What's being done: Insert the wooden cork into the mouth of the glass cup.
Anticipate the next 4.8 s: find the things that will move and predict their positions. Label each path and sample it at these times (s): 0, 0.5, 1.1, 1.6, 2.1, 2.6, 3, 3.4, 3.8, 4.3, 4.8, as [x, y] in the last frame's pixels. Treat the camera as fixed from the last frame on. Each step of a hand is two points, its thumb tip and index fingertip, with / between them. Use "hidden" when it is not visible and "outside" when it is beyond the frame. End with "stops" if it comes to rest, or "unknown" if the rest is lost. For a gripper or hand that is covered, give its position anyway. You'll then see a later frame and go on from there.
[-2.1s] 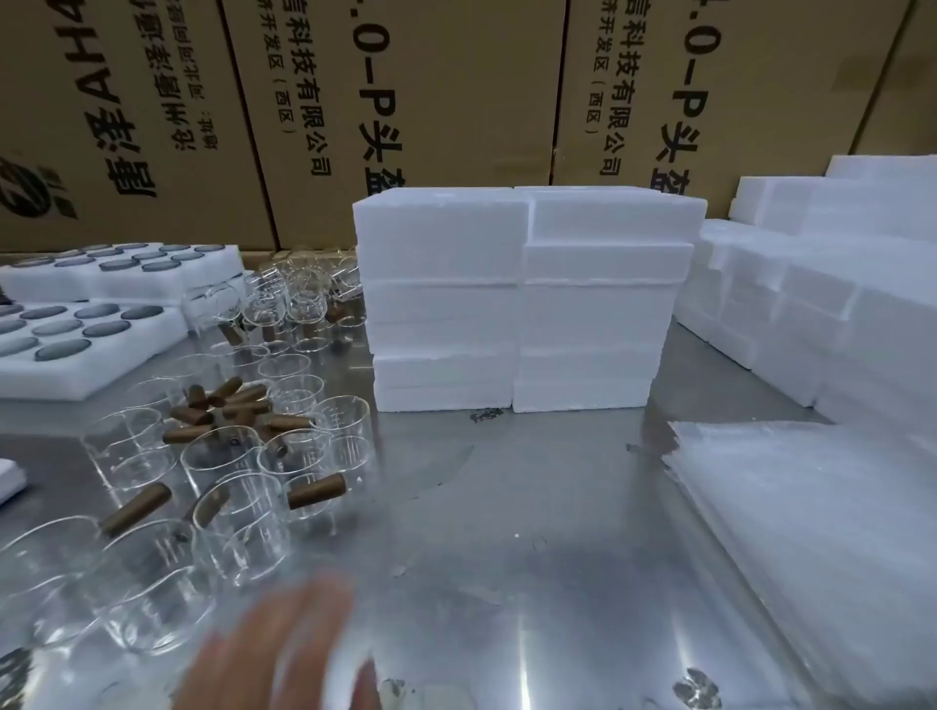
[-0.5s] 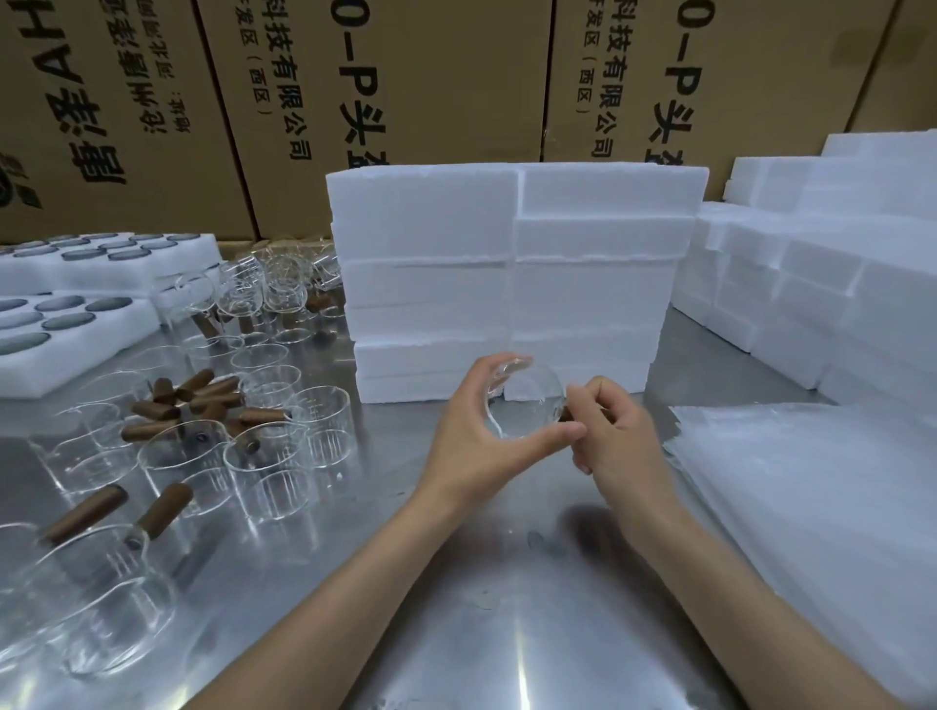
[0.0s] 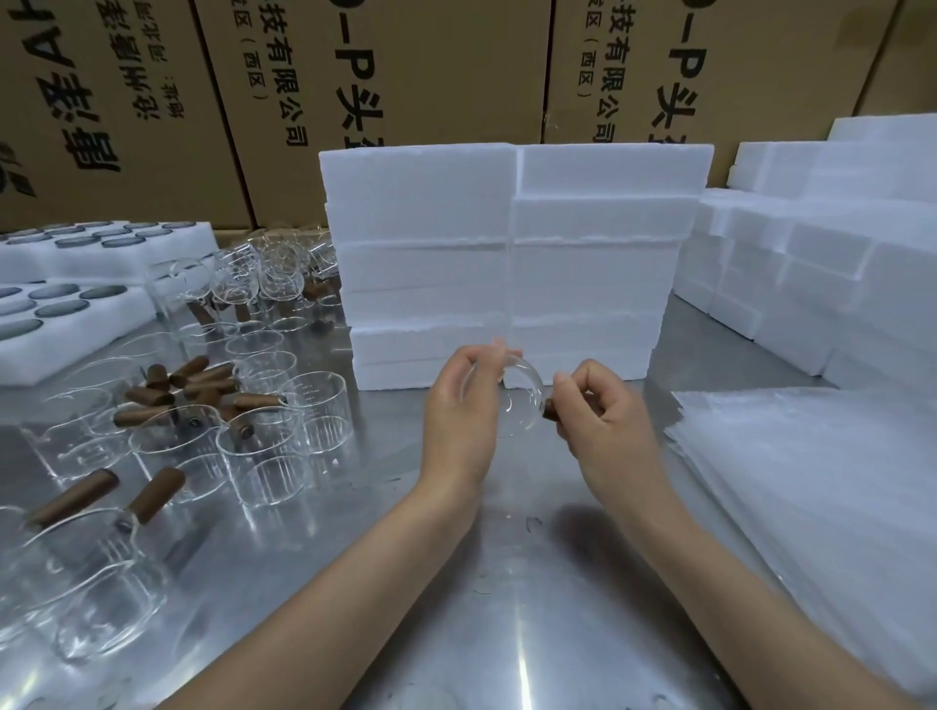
glass cup with wooden handle: [512, 395] [542, 391] [518, 402] [551, 383] [546, 393] [557, 402] [577, 393] [538, 400] [532, 392] [545, 405] [547, 399]
left hand: [501, 339]/[525, 361] [531, 382]/[545, 343] [567, 400]/[530, 371] [567, 380]/[546, 344] [600, 406]/[543, 321] [546, 355]/[564, 344] [590, 427]/[581, 343] [595, 414]/[542, 367] [553, 360]/[541, 359] [605, 421]/[558, 376] [596, 413]/[555, 373]
right hand: [553, 373]/[572, 414] [585, 390]/[609, 402] [566, 376]/[585, 415] [596, 346]/[594, 382] [592, 376]/[606, 409] [596, 386]/[604, 406] [592, 409]/[614, 420] [586, 394]/[593, 412] [584, 348]/[587, 388] [586, 376]/[608, 399] [609, 378]/[611, 399]

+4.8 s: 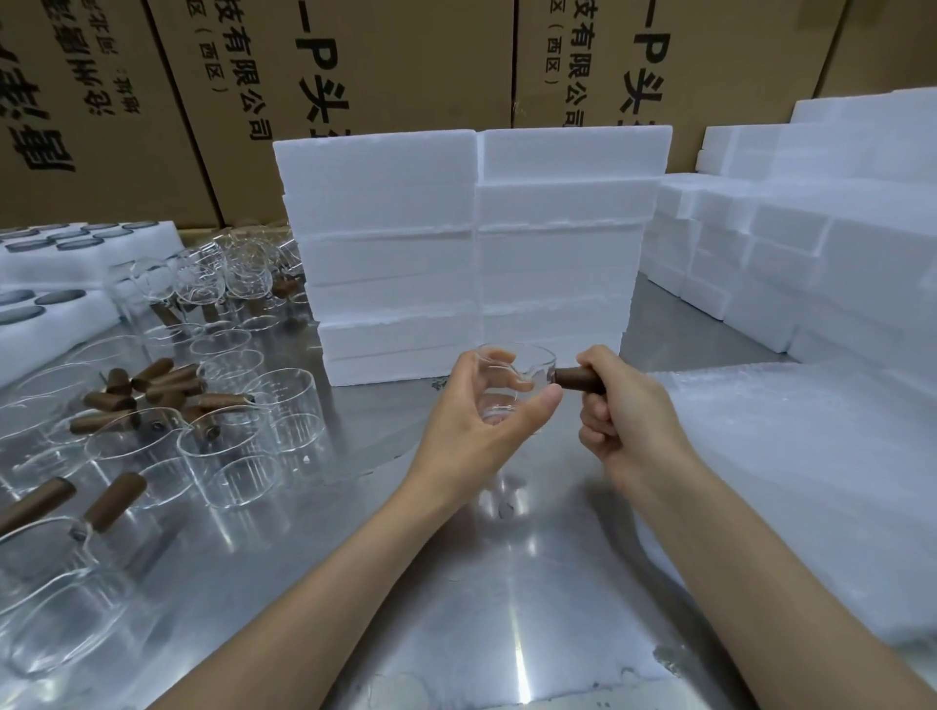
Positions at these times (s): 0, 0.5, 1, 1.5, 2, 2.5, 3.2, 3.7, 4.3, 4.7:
glass cup with wooden handle: [515, 385] [484, 387] [508, 380] [531, 362] [504, 354] [535, 334] [542, 342] [505, 344] [501, 373] [512, 414]
left hand: [561, 396]/[522, 359] [520, 369]/[502, 366] [527, 344]/[516, 338] [491, 318]/[526, 315] [488, 330]/[494, 298] [532, 380]/[494, 300] [536, 399]/[477, 301] [514, 380]/[472, 318] [527, 389]/[478, 307] [524, 429]/[498, 371]
right hand: [576, 362]/[578, 382] [520, 352]/[526, 372] [567, 336]/[570, 389] [571, 334]/[568, 373] [510, 356]/[519, 345] [571, 326]/[509, 338] [563, 331]/[511, 351] [573, 316]/[527, 332] [571, 339]/[539, 342] [573, 384]/[553, 378]

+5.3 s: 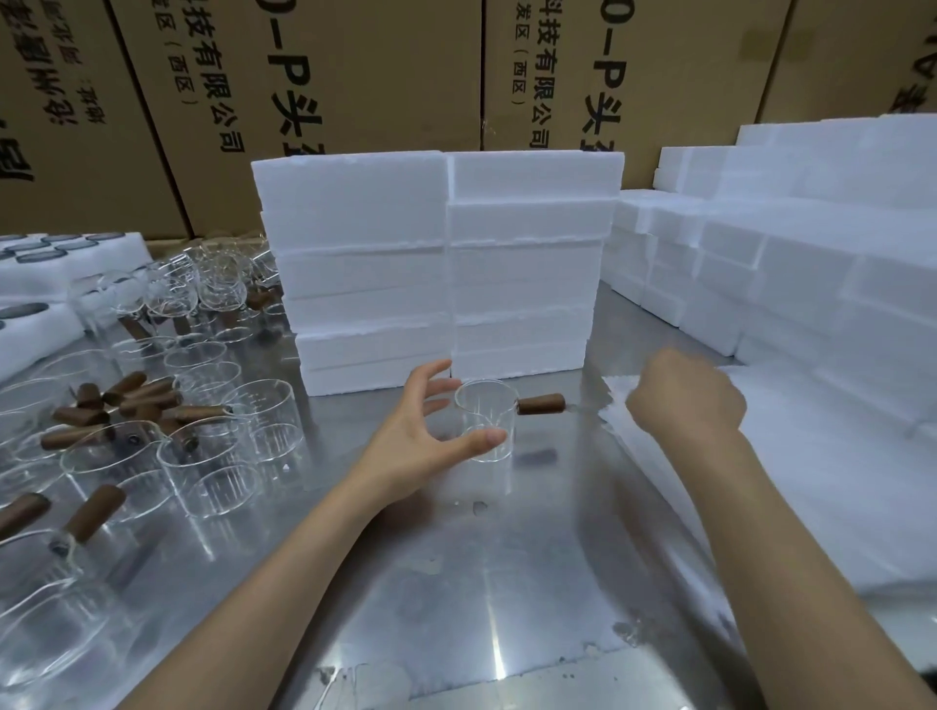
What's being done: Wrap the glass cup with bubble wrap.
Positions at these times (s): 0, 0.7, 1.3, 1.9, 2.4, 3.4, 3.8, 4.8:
glass cup with wooden handle: [486, 420] hidden hidden [530, 385] [555, 359] [467, 400] [454, 396] [468, 368]
bubble wrap sheet: [798, 476] [539, 353] [443, 455] [456, 435] [451, 429] [445, 415] [437, 386] [504, 394]
left hand: [502, 437]/[457, 354] [453, 334]/[472, 346] [373, 375]/[339, 335] [489, 476]/[452, 459] [468, 464]/[477, 440] [426, 369]/[434, 367] [479, 366]/[490, 345] unknown
right hand: [660, 401]/[655, 394] [427, 364]/[399, 327] [523, 390]/[544, 423] [572, 340]/[568, 357] [608, 344]/[609, 360] [523, 357]/[526, 375] [472, 379]/[469, 379] unknown

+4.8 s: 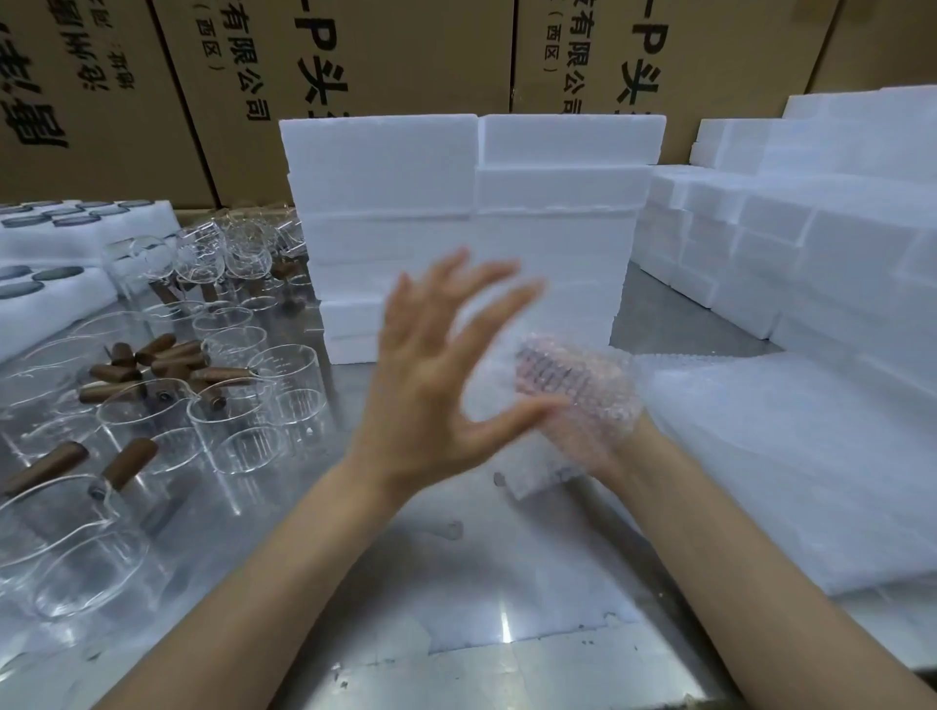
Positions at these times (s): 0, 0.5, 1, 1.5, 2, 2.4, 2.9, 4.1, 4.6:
glass cup with wooden handle: [493, 337] [499, 324] [498, 334] [507, 357] [479, 379] [431, 379] [474, 403] [486, 417] [491, 417]
bubble wrap sheet: [535, 352] [561, 359] [562, 382] [576, 373] [541, 373] [478, 333] [520, 359] [490, 387] [494, 409]

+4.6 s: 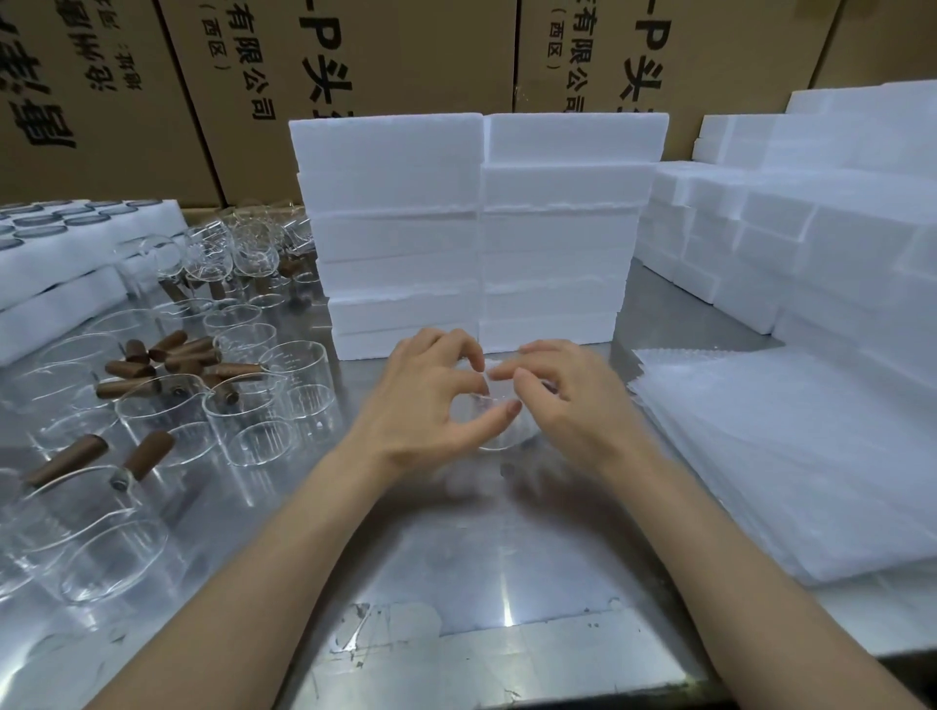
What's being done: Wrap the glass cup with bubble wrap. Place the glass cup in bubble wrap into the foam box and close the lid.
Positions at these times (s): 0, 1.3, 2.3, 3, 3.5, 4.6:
glass cup with wooden handle: [498, 410] [449, 378] [452, 377] [448, 379] [409, 370] [399, 361]
bubble wrap sheet: [501, 403] [458, 373] [460, 371] [456, 373] [415, 364] [406, 355]
white foam box base: [568, 186] [568, 186] [563, 184] [608, 166] [540, 417] [535, 418]
white foam box lid: [577, 138] [577, 138] [569, 130] [624, 93] [532, 348] [723, 348]
left hand: [517, 397]/[491, 407] [462, 391]/[461, 340] [463, 385]/[462, 334] [458, 388]/[455, 340] [422, 383]/[402, 339] [404, 381]/[387, 329]
right hand: [521, 368]/[482, 373] [670, 123]/[639, 185] [632, 109]/[640, 152] [702, 105]/[686, 139] [607, 332]/[606, 352] [815, 318]/[882, 323]

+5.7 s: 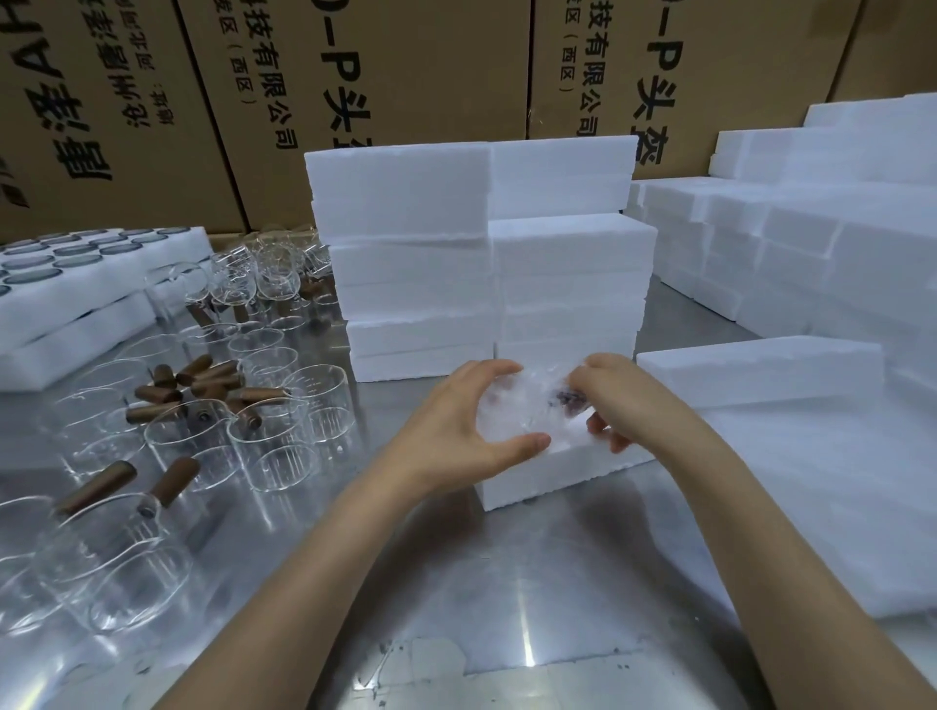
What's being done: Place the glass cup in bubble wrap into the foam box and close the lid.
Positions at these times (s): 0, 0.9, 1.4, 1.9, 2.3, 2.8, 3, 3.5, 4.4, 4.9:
white foam box base: [564, 454] [565, 438] [560, 437] [556, 459] [563, 454] [560, 458] [557, 457] [558, 456] [779, 325] [725, 341]
white foam box lid: [761, 370] [761, 370] [700, 324] [549, 386] [559, 399] [555, 392] [556, 390] [567, 382] [817, 257] [746, 288]
left hand: [546, 438]/[527, 364] [533, 467]/[520, 350] [463, 344]/[479, 342] [443, 323]/[508, 345] [472, 358]/[502, 375] [508, 469]/[485, 356] [500, 461]/[485, 360] [489, 346]/[531, 379] [613, 325]/[574, 345] [575, 367]/[548, 364]
right hand: [575, 386]/[562, 394] [633, 348]/[628, 300] [687, 356]/[698, 296] [492, 424]/[480, 340] [471, 442]/[483, 345] [631, 363]/[613, 356] [628, 370]/[623, 355] [621, 379]/[631, 388] [832, 252]/[821, 299] [755, 274]/[763, 302]

